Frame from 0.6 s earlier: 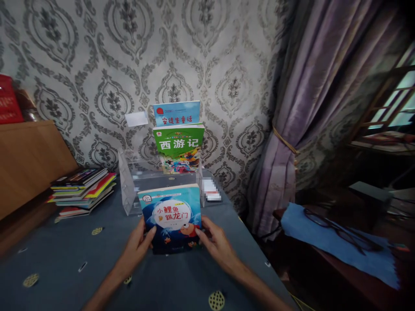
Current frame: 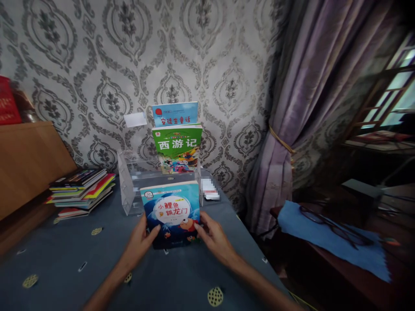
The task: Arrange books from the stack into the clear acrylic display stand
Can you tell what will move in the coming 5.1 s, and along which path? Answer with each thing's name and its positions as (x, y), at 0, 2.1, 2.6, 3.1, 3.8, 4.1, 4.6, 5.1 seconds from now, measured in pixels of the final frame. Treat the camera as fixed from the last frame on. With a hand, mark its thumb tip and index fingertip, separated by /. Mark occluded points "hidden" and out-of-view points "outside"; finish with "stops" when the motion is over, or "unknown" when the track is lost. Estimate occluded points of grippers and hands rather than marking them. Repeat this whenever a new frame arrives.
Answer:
teal picture book with carp cover: (173, 215) (176, 140) (177, 141) (180, 141) (177, 150) stops
left hand: (160, 223)/(158, 208) (163, 151)/(158, 139) unknown
right hand: (194, 223)/(190, 219) (195, 145)/(194, 143) (196, 147)/(194, 143) unknown

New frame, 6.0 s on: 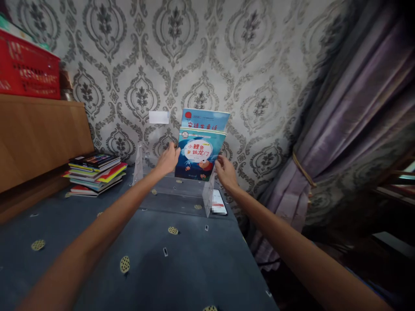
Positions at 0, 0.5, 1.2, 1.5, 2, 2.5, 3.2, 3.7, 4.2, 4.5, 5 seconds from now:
small black book with colorful pictures: (93, 160) (93, 160) (93, 160) (93, 160) (93, 160) (93, 160) (95, 160) (94, 163) (91, 169) (80, 198) (87, 224)
left hand: (178, 148)/(177, 148) (163, 236)/(170, 234) (155, 245)/(168, 240) (156, 238)/(166, 237) (154, 224)/(156, 227) (149, 224)/(153, 226) (104, 162)/(96, 156) (103, 172)/(98, 166) (88, 183)/(93, 179) (76, 216)/(86, 205) (82, 213)/(77, 205)
right hand: (215, 161)/(214, 156) (169, 237)/(165, 246) (164, 251)/(163, 257) (164, 251)/(161, 256) (162, 249)/(156, 257) (163, 248)/(156, 256) (164, 248)/(160, 256) (164, 247)/(160, 257) (164, 248)/(158, 256) stops

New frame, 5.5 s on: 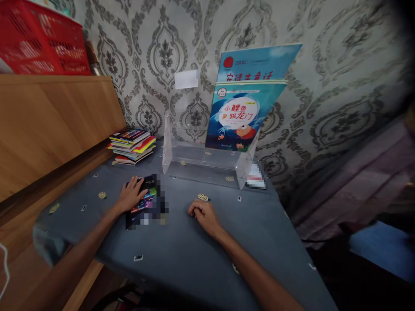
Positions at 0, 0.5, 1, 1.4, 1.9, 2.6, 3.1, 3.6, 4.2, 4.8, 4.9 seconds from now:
small black book with colorful pictures: (145, 201) (173, 211) (184, 213) (212, 218) (219, 218) (212, 216) (212, 216) (213, 216) (215, 215) (216, 209) (217, 209)
left hand: (145, 189)/(143, 179) (176, 199)/(176, 186) (187, 200)/(186, 187) (214, 203)/(212, 188) (213, 198)/(213, 189) (209, 199)/(219, 194) (227, 200)/(234, 195) (225, 202)/(234, 203) (233, 235)/(237, 220) (233, 246)/(239, 221) (233, 245)/(238, 221)
right hand: (196, 211)/(189, 217) (204, 202)/(196, 203) (213, 202)/(205, 199) (228, 200)/(221, 194) (235, 199)/(227, 192) (239, 196)/(231, 187) (239, 197)/(231, 187) (239, 197)/(230, 188) (239, 199)/(231, 190) stops

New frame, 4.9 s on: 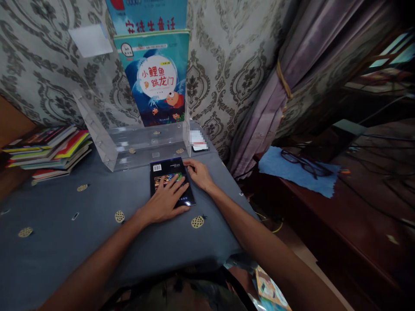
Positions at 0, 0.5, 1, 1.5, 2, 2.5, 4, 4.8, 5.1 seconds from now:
small black book with colorful pictures: (171, 184) (171, 184) (170, 184) (170, 184) (170, 185) (171, 185) (160, 199) (145, 198) (146, 199)
left hand: (190, 208)/(190, 186) (189, 208)/(189, 188) (189, 207)/(192, 197) (179, 212)/(191, 205) (147, 219)/(161, 212) (147, 192)/(154, 187) (170, 182)/(169, 179) (170, 195)/(165, 188) (171, 193)/(165, 189)
right hand: (189, 168)/(181, 163) (188, 166)/(181, 162) (188, 167)/(180, 164) (187, 167)/(180, 165) (187, 168)/(180, 165) (187, 168)/(181, 166) (184, 170)/(176, 169) (177, 174)/(171, 173) (177, 174)/(171, 173)

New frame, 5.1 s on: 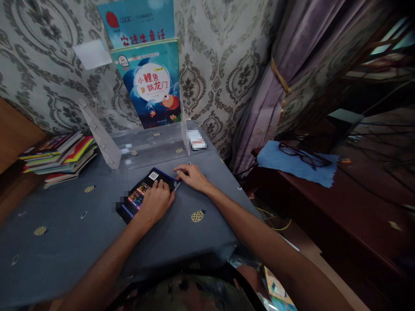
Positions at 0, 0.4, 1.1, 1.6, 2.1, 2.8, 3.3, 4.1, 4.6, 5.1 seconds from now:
left hand: (172, 190)/(166, 186) (171, 189)/(166, 188) (172, 190)/(166, 185) (130, 217)/(144, 201) (142, 218)/(150, 203) (157, 214)/(160, 204) (155, 211)/(159, 203) (158, 215)/(160, 203) (159, 223)/(168, 215) (161, 221)/(168, 215)
right hand: (177, 172)/(171, 172) (179, 169)/(173, 169) (175, 176)/(174, 181) (174, 177)/(175, 184) (173, 179)/(166, 175) (169, 183)/(163, 183) (162, 192)/(161, 198) (161, 204)/(165, 211) (169, 184)/(164, 182) (164, 188)/(164, 172)

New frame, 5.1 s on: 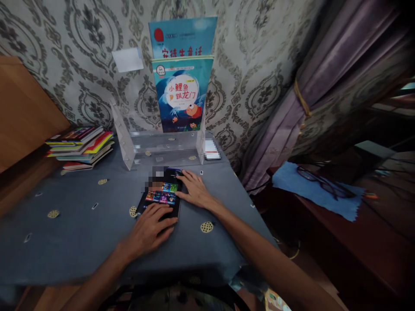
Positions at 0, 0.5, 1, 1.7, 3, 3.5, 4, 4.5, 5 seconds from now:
small black book with colorful pictures: (161, 194) (164, 194) (164, 193) (163, 193) (165, 184) (172, 170) stops
left hand: (170, 225)/(178, 220) (156, 189)/(155, 180) (157, 187)/(157, 179) (154, 184)/(155, 178) (154, 178)/(152, 170) (162, 176)/(162, 169) (165, 180)/(167, 173) stops
right hand: (175, 192)/(176, 177) (172, 199)/(176, 176) (173, 201)/(176, 180) (174, 213)/(171, 186) (181, 184)/(181, 184) (192, 173)/(188, 168) (187, 178)/(186, 176) stops

